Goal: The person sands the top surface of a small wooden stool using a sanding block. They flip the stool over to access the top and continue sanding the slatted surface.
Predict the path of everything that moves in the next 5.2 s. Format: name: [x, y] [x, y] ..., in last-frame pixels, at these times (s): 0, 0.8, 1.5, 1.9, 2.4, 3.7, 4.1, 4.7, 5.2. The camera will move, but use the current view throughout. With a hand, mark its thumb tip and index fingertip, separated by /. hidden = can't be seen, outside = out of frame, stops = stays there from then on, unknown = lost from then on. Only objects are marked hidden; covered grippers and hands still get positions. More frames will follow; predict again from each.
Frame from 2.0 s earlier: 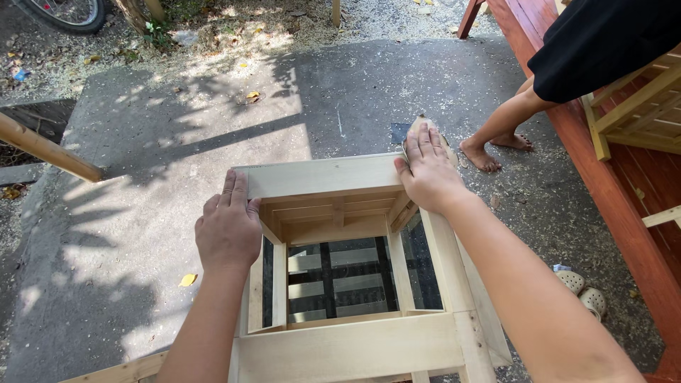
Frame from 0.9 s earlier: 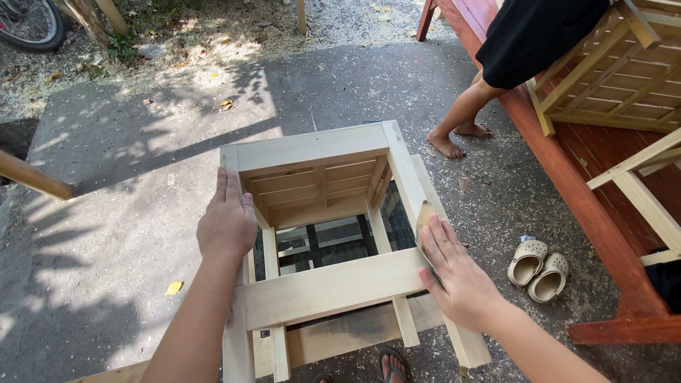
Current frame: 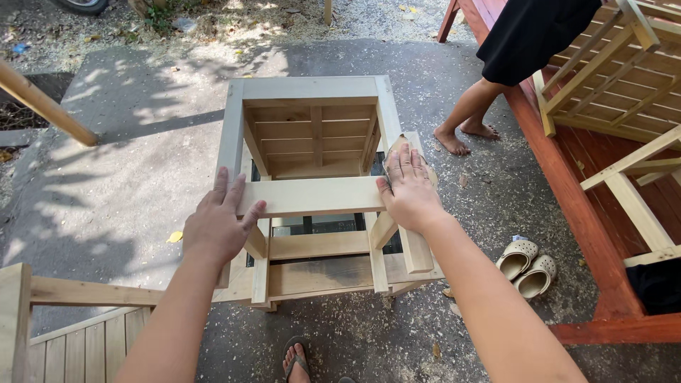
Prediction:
small slatted wooden stool: [317, 170] [315, 158] [306, 159] [306, 159] [306, 159] [310, 137] [310, 135] [304, 72] [305, 70]
sheet of sandpaper: [409, 160] [364, 164] [270, 178] [264, 198] [253, 234] [384, 81] [394, 71] outside [407, 23]
left hand: [261, 204]/[240, 176] [226, 190]/[223, 175] [185, 189]/[178, 174] [185, 185]/[181, 170] [184, 184]/[182, 170] [225, 98]/[249, 122] [230, 92]/[252, 110] outside/[216, 18] [195, 27]/[208, 19]
right hand: [380, 184]/[395, 154] [330, 182]/[346, 155] [218, 197]/[235, 165] [214, 225]/[229, 190] [208, 267]/[220, 223] [385, 102]/[368, 111] [394, 94]/[377, 106] [430, 11]/[411, 15] [429, 43]/[405, 47]

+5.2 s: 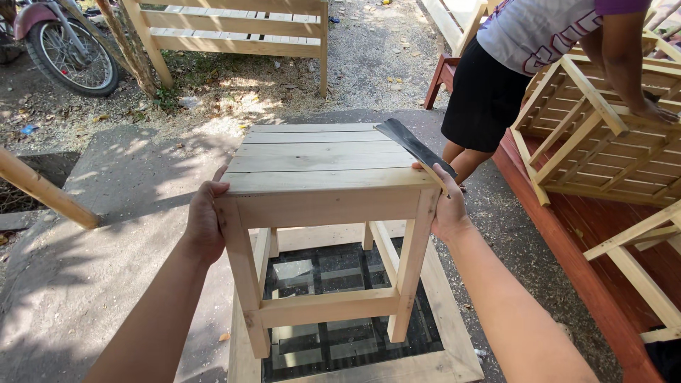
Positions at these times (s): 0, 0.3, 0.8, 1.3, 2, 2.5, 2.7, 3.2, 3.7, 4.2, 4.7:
small slatted wooden stool: [328, 218] [328, 234] [328, 263] [330, 271] [324, 266] [322, 252] stops
sheet of sandpaper: [415, 150] [405, 189] [405, 239] [451, 198] [388, 179] [385, 170] [399, 209] [396, 202] [396, 197] [394, 187] [391, 175]
left hand: [222, 182]/[232, 162] [244, 206]/[242, 189] [267, 225]/[228, 225] [282, 235]/[246, 211] [364, 204]/[340, 177] [369, 198]/[344, 170] [372, 198]/[348, 171] stops
right hand: [438, 167]/[415, 169] [441, 188]/[419, 187] [441, 232]/[419, 236] [473, 198]/[467, 201] [380, 193]/[389, 167] [374, 177]/[383, 149] [398, 233]/[395, 202] [396, 228]/[395, 199] [393, 220]/[394, 191] [386, 209]/[392, 177] [379, 187]/[387, 157]

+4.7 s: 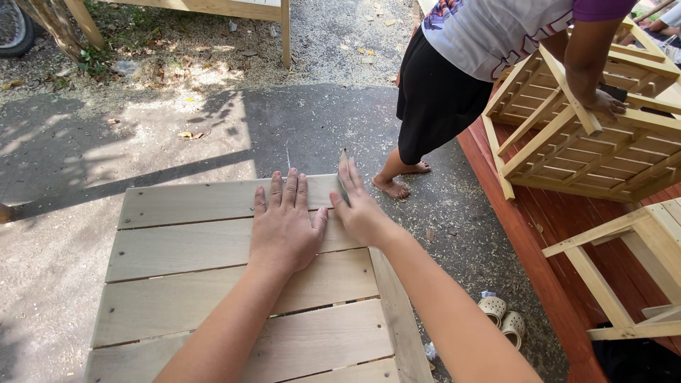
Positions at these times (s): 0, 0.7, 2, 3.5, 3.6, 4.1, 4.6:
small slatted wooden stool: [245, 285] [245, 287] [246, 285] [268, 301] stops
sheet of sandpaper: [345, 179] [356, 240] [347, 219] [346, 188] [352, 228] [359, 199] [362, 169]
left hand: [324, 209]/[299, 174] [322, 210]/[298, 176] [312, 203]/[295, 173] [280, 219]/[257, 182] stops
right hand: [330, 195]/[341, 157] [351, 277]/[351, 233] [337, 248]/[346, 207] [312, 210]/[319, 174] [318, 262]/[326, 216] [322, 223]/[327, 182] [324, 180]/[338, 149]

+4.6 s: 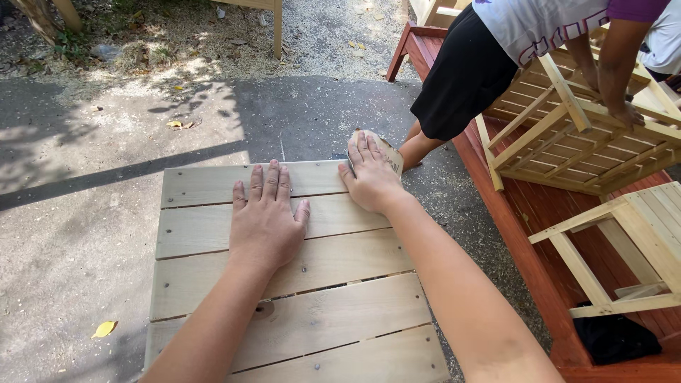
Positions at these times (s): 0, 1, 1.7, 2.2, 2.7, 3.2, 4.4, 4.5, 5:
sheet of sandpaper: [377, 157] [392, 238] [381, 224] [400, 260] [364, 176] [356, 155] [340, 183] [332, 168] [351, 200]
left hand: [304, 202]/[280, 167] [306, 202]/[283, 166] [305, 202]/[281, 166] [306, 200]/[281, 164] [307, 198]/[281, 163] [303, 198]/[281, 163] [290, 215]/[271, 179] stops
right hand: [341, 167]/[353, 137] [380, 276]/[382, 228] [372, 252]/[373, 210] [367, 299]/[365, 249] [319, 196]/[327, 157] [312, 171]/[323, 139] [295, 206]/[299, 169] [285, 181]/[291, 150] [311, 230]/[318, 188]

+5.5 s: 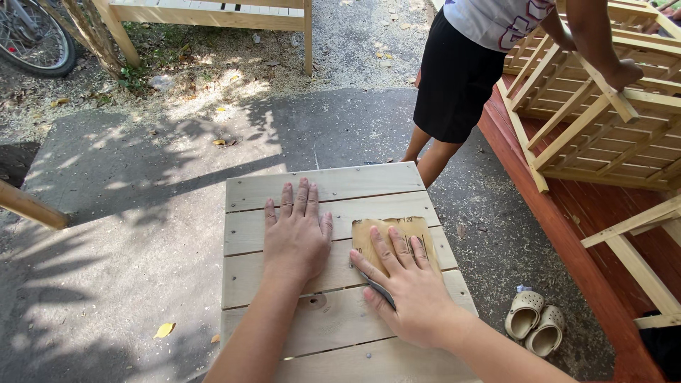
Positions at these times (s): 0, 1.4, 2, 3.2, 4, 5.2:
sheet of sandpaper: [394, 249] [382, 211] [372, 212] [373, 198] [360, 171] [373, 197]
left hand: [327, 215]/[310, 184] [322, 213]/[299, 182] [320, 213]/[298, 182] [313, 206]/[292, 177] stops
right hand: [365, 291]/[352, 250] [346, 242]/[339, 205] [350, 264]/[345, 221] [339, 230]/[337, 191] [322, 195]/[328, 163] [340, 230]/[339, 192]

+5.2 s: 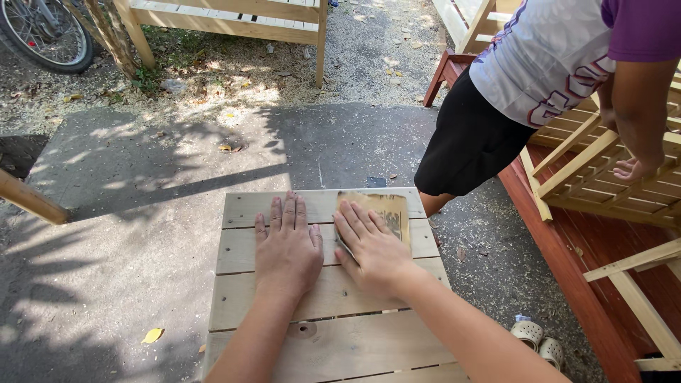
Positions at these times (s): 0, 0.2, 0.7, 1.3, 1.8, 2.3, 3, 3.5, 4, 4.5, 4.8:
sheet of sandpaper: [375, 221] [368, 188] [372, 195] [405, 236] [421, 230] [414, 238] [402, 190] [410, 196] [404, 195] [383, 187] [374, 248]
right hand: [339, 252]/[341, 214] [328, 206]/[336, 176] [332, 216]/[339, 183] [368, 266]/[365, 226] [395, 262]/[396, 223] [408, 270]/[412, 230] [385, 206]/[389, 180] [383, 216]/[385, 186] [363, 210]/[371, 178] [338, 203]/[342, 173] [351, 296]/[351, 247]

